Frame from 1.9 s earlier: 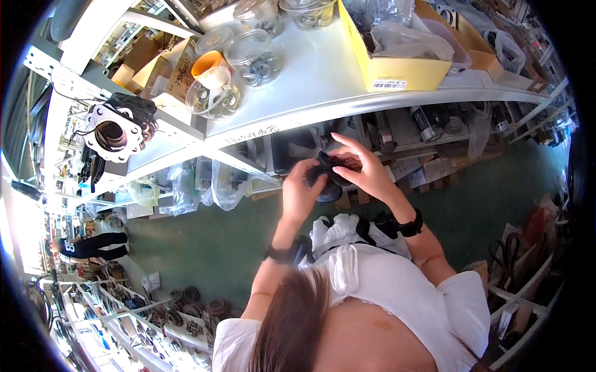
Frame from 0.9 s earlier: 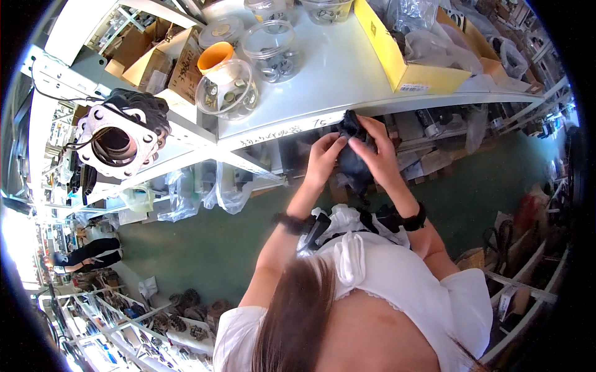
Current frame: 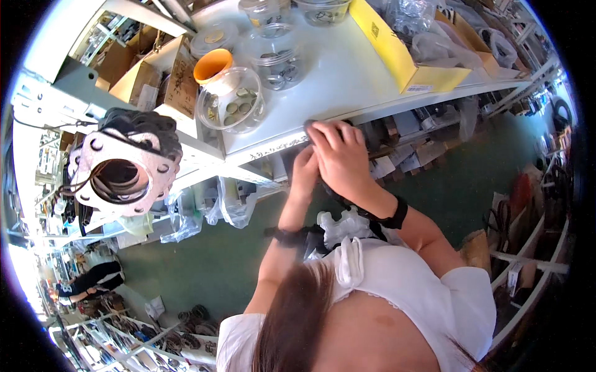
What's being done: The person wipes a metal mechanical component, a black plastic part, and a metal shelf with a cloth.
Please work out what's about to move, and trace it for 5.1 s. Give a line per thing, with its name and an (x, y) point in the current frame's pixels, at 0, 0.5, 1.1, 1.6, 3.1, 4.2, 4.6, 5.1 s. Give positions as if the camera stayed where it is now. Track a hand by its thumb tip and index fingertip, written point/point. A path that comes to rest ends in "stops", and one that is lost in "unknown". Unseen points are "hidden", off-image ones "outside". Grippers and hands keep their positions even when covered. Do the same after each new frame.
dark blue cloth: (321, 139) (382, 116) (355, 121) (389, 114) (359, 150) (359, 138) (404, 124) (349, 152)
left hand: (320, 148)/(328, 147) (380, 128)/(387, 130) (356, 138)/(358, 135) (388, 128)/(389, 127) (347, 140)/(351, 143) (349, 142)/(351, 143) (397, 133)/(394, 135) (336, 147)/(338, 148)
right hand: (318, 151)/(313, 131) (384, 122)/(388, 106) (357, 136)/(357, 113) (399, 123)/(399, 106) (361, 125)/(367, 119) (368, 117)/(372, 112) (413, 106)/(414, 103) (356, 122)/(361, 119)

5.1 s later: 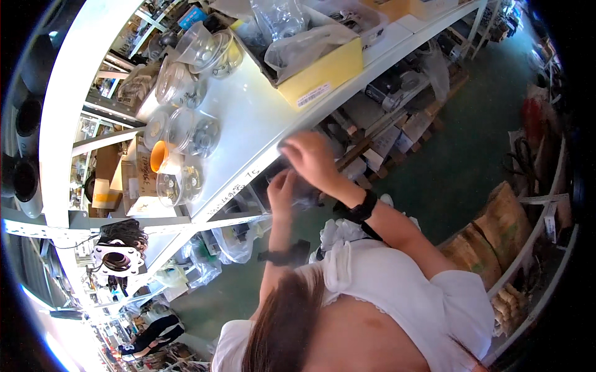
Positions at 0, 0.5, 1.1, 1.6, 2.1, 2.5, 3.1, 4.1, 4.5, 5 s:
dark blue cloth: (298, 177) (354, 114) (301, 166) (345, 124) (292, 180) (316, 155) (315, 155) (312, 157) (346, 125) (400, 90)
left hand: (290, 174)/(295, 173) (352, 127)/(346, 126) (304, 172)/(303, 168) (341, 140)/(336, 138) (291, 184)/(294, 181) (317, 164)/(318, 163) (314, 159)/(314, 157) (317, 171)/(315, 170) (349, 146)/(346, 143) (400, 99)/(393, 100)
right hand: (286, 151)/(289, 145) (351, 83)/(356, 79) (294, 147)/(296, 141) (344, 102)/(349, 97) (283, 160)/(285, 154) (315, 135)/(318, 129) (306, 136)/(307, 129) (314, 139)/(315, 132) (349, 105)/(351, 101) unknown

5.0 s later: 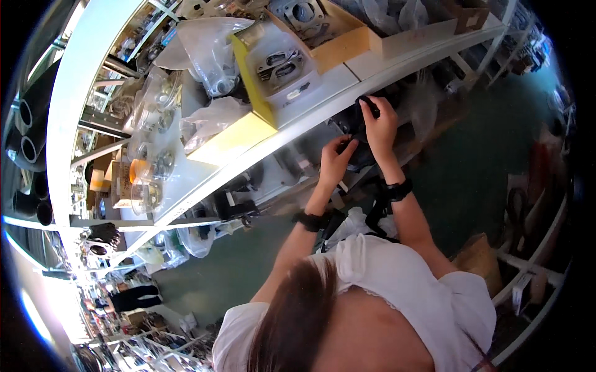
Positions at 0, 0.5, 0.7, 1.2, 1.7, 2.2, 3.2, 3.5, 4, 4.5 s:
dark blue cloth: (360, 130) (365, 123) (341, 131) (297, 168) (331, 146) (319, 176) (353, 154) (361, 146) (372, 137) (366, 136)
left hand: (356, 142)/(352, 140) (362, 145)/(358, 142) (341, 157)/(336, 153) (299, 187)/(291, 184) (318, 183)/(311, 176) (293, 176)/(285, 166) (342, 209)/(322, 190) (346, 209)/(332, 194) (347, 181)/(332, 166) (313, 180)/(313, 173)

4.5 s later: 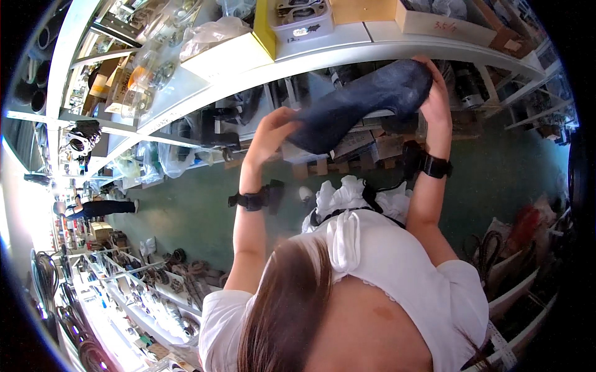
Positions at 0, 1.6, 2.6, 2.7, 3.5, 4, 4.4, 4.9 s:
dark blue cloth: (363, 100) (375, 131) (409, 113) (418, 108) (413, 112) (378, 126) (346, 134) (334, 128)
left hand: (297, 126)/(299, 120) (354, 138)/(332, 114) (387, 153)/(383, 119) (395, 145)/(383, 108) (352, 121)/(356, 110) (330, 99)/(343, 104) (343, 112)/(350, 111) (305, 105)/(311, 101)
right hand: (422, 74)/(411, 60) (403, 130)/(400, 128) (434, 81)/(441, 91) (445, 82)/(451, 92) (483, 91)/(485, 94) (451, 111)/(446, 99) (368, 136)/(360, 111) (351, 129)/(345, 113)

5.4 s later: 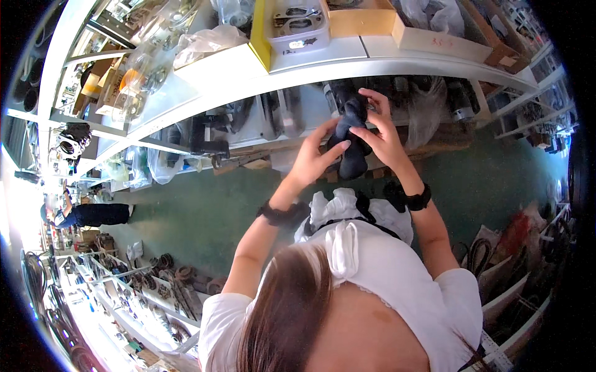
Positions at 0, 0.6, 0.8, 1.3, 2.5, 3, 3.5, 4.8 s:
dark blue cloth: (351, 138) (360, 112) (332, 103) (239, 127) (222, 126) (229, 143) (277, 178) (355, 162)
left hand: (346, 144)/(341, 122) (351, 106)/(355, 101) (323, 105)/(325, 99) (234, 125)/(240, 120) (221, 132)/(224, 127) (232, 150)/(234, 144) (275, 182)/(275, 175) (343, 159)/(344, 156)
right hand: (351, 129)/(353, 114) (361, 82)/(372, 83) (331, 80)/(344, 83) (233, 105)/(242, 107) (210, 116)/(217, 116) (220, 137)/(227, 136) (274, 166)/(285, 164) (352, 163)/(362, 155)

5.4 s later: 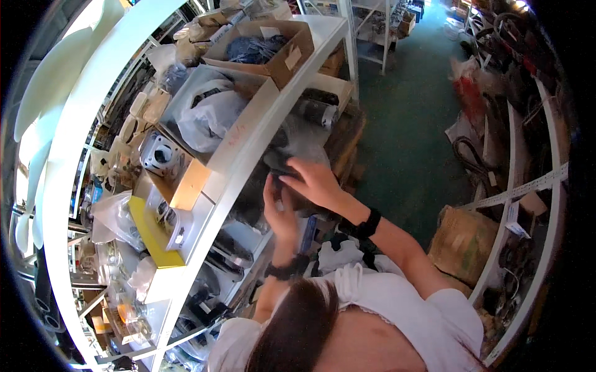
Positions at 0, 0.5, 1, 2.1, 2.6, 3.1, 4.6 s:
dark blue cloth: (279, 167) (263, 152) (301, 95) (331, 57) (330, 57) (360, 23) (352, 43)
left hand: (285, 191)/(269, 176) (270, 172)/(255, 161) (307, 109)/(295, 94) (333, 63)/(321, 52) (335, 65)/(322, 51) (356, 24)/(342, 8) (354, 52)/(349, 49)
right hand: (284, 179)/(289, 162) (263, 160)/(265, 150) (304, 94)/(305, 91) (329, 49)/(328, 45) (329, 51)/(327, 48) (350, 7)/(351, 2) (349, 35)/(352, 33)

